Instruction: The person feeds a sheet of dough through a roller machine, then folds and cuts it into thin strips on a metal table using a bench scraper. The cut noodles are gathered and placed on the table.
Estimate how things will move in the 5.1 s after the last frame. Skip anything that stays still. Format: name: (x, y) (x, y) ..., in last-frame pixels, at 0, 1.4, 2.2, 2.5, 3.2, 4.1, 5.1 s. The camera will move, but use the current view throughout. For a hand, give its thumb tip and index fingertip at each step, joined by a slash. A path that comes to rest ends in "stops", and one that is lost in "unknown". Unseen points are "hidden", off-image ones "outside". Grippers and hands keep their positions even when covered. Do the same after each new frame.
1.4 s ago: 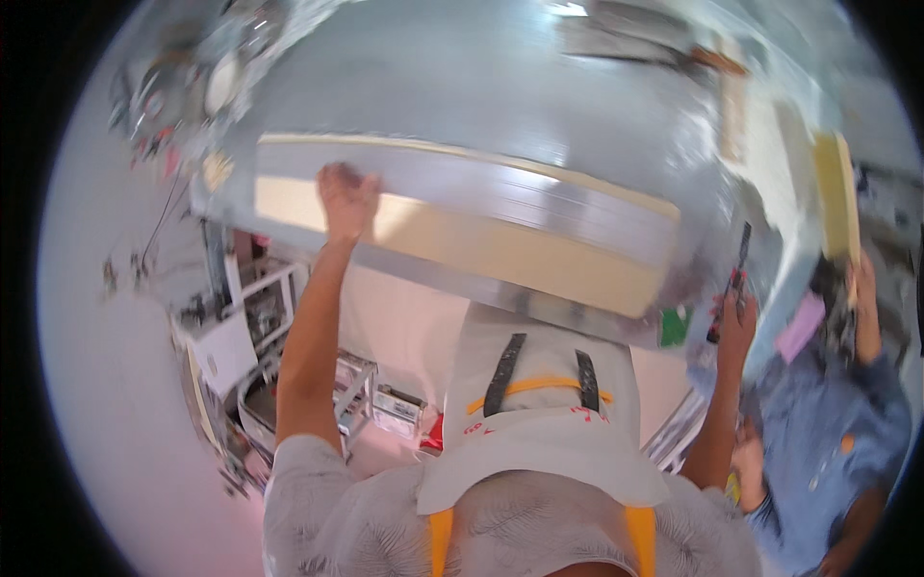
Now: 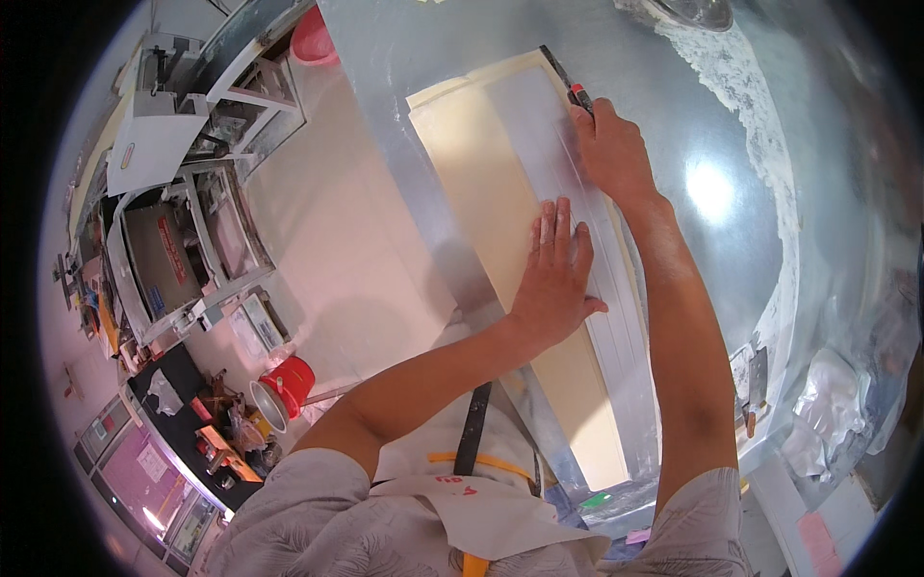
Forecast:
red and black handled knife: (576, 94) (553, 81) (589, 150) (606, 192) (633, 282) (649, 353) (654, 398)
left hand: (605, 307)/(581, 227) (604, 304)/(575, 218) (602, 302)/(576, 215) (597, 301)/(573, 214) (591, 294)/(568, 204) (584, 295)/(571, 221) (618, 365)/(607, 291)
right hand: (580, 112)/(593, 128) (568, 109)/(559, 95) (601, 171)/(594, 170) (613, 212)/(612, 216) (640, 312)/(640, 306) (652, 374)/(652, 373) (655, 414)/(655, 410)

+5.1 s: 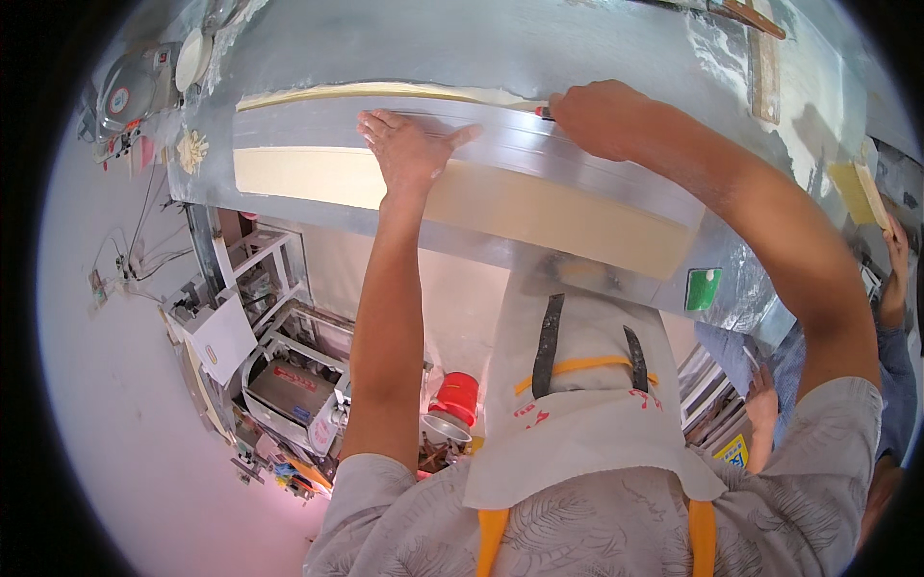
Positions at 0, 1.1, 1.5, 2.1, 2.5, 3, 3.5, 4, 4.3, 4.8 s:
red and black handled knife: (543, 111) (599, 124) (646, 145) (662, 150) (671, 156) (706, 176) (706, 176) (705, 182) (725, 192) (748, 182)
left hand: (478, 132)/(373, 115) (579, 154)/(462, 123) unknown
right hand: (573, 123)/(577, 120) (628, 140)/(616, 138) (677, 159)/(669, 156) (687, 165)/(679, 159) (699, 171)/(687, 164) (728, 187)/(724, 182) (728, 194)/(727, 186) (728, 198)/(727, 190) (746, 210)/(744, 203) (755, 207)/(763, 200)

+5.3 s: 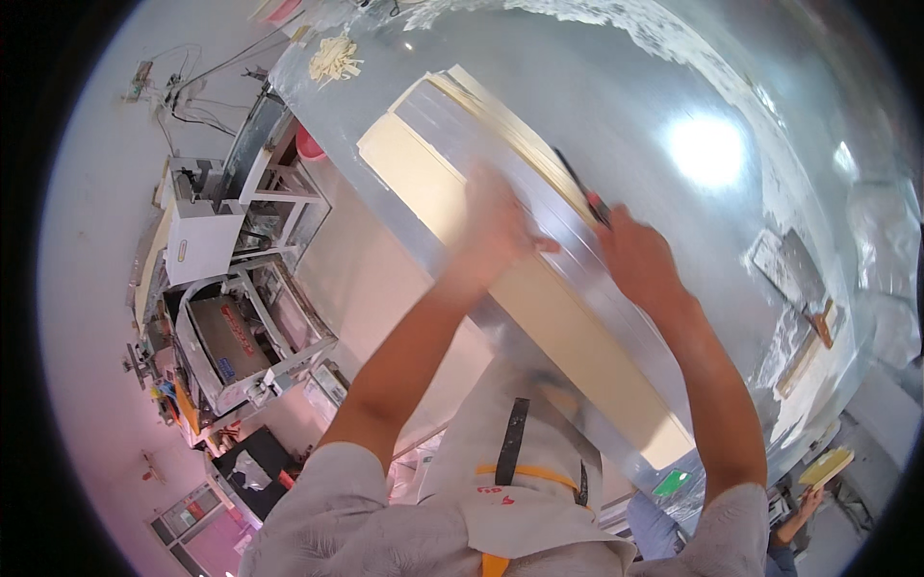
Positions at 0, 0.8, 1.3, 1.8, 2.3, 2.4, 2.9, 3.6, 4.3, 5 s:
red and black handled knife: (595, 202) (445, 87) (454, 91) (586, 212) (721, 398) (729, 416) (739, 439) (741, 430) (735, 400) (712, 363)
bundle of cut dough strips: (560, 176) (560, 176) (560, 176) (560, 176) (560, 176) (560, 176) (560, 176) (560, 176) (661, 301) (642, 252)
left hand: (553, 247)/(488, 169) (563, 248)/(493, 178) (561, 249)/(493, 177) (553, 247)/(486, 168) (520, 231)/(464, 156) (513, 226)/(461, 154) (497, 213)/(453, 150) (496, 214)/(454, 158) (500, 221)/(456, 159) (516, 235)/(464, 164)
right hand: (598, 231)/(614, 231) (456, 97)/(461, 94) (465, 105)/(461, 106) (609, 235)/(607, 230) (732, 419)/(734, 410) (739, 436)/(741, 428) (746, 456)/(751, 450) (746, 448)/(752, 441) (741, 419)/(749, 413) (721, 379)/(729, 374)

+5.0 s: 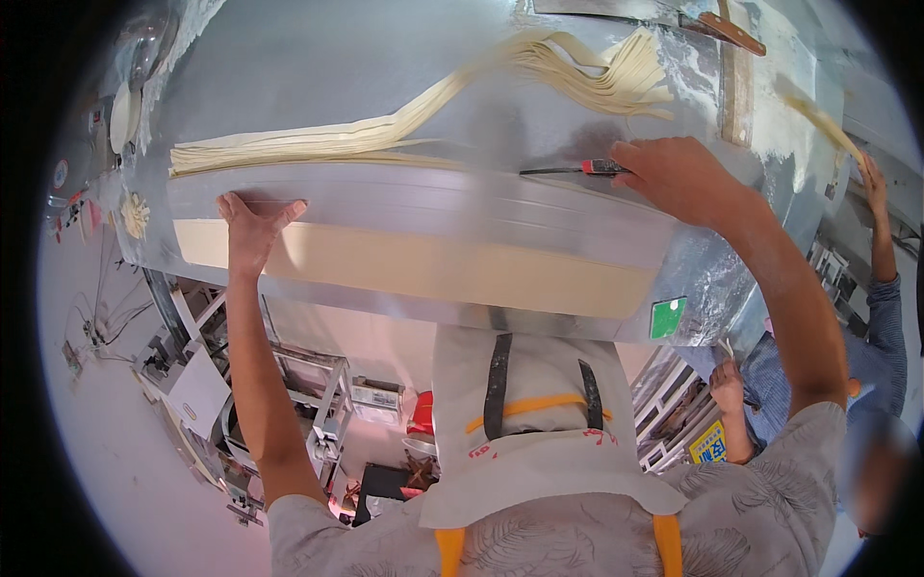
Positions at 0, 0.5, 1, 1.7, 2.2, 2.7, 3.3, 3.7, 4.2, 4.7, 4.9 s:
red and black handled knife: (593, 167) (626, 178) (622, 195) (617, 170) (473, 164) (473, 135) (391, 45) (305, 121) (227, 125) (191, 99) (229, 93)
bundle of cut dough strips: (422, 110) (422, 110) (422, 110) (422, 110) (422, 110) (392, 126) (328, 44) (295, 57) (306, 25) (354, 15) (420, 32)
right hand: (623, 180)/(631, 166) (656, 191)/(659, 178) (652, 214)/(657, 200) (644, 191)/(653, 178) (515, 181)/(519, 167) (516, 162)/(516, 149) (416, 77)/(431, 67) (326, 118)/(338, 106) (237, 121)/(247, 108) (203, 111)/(212, 100) (240, 103)/(252, 93)

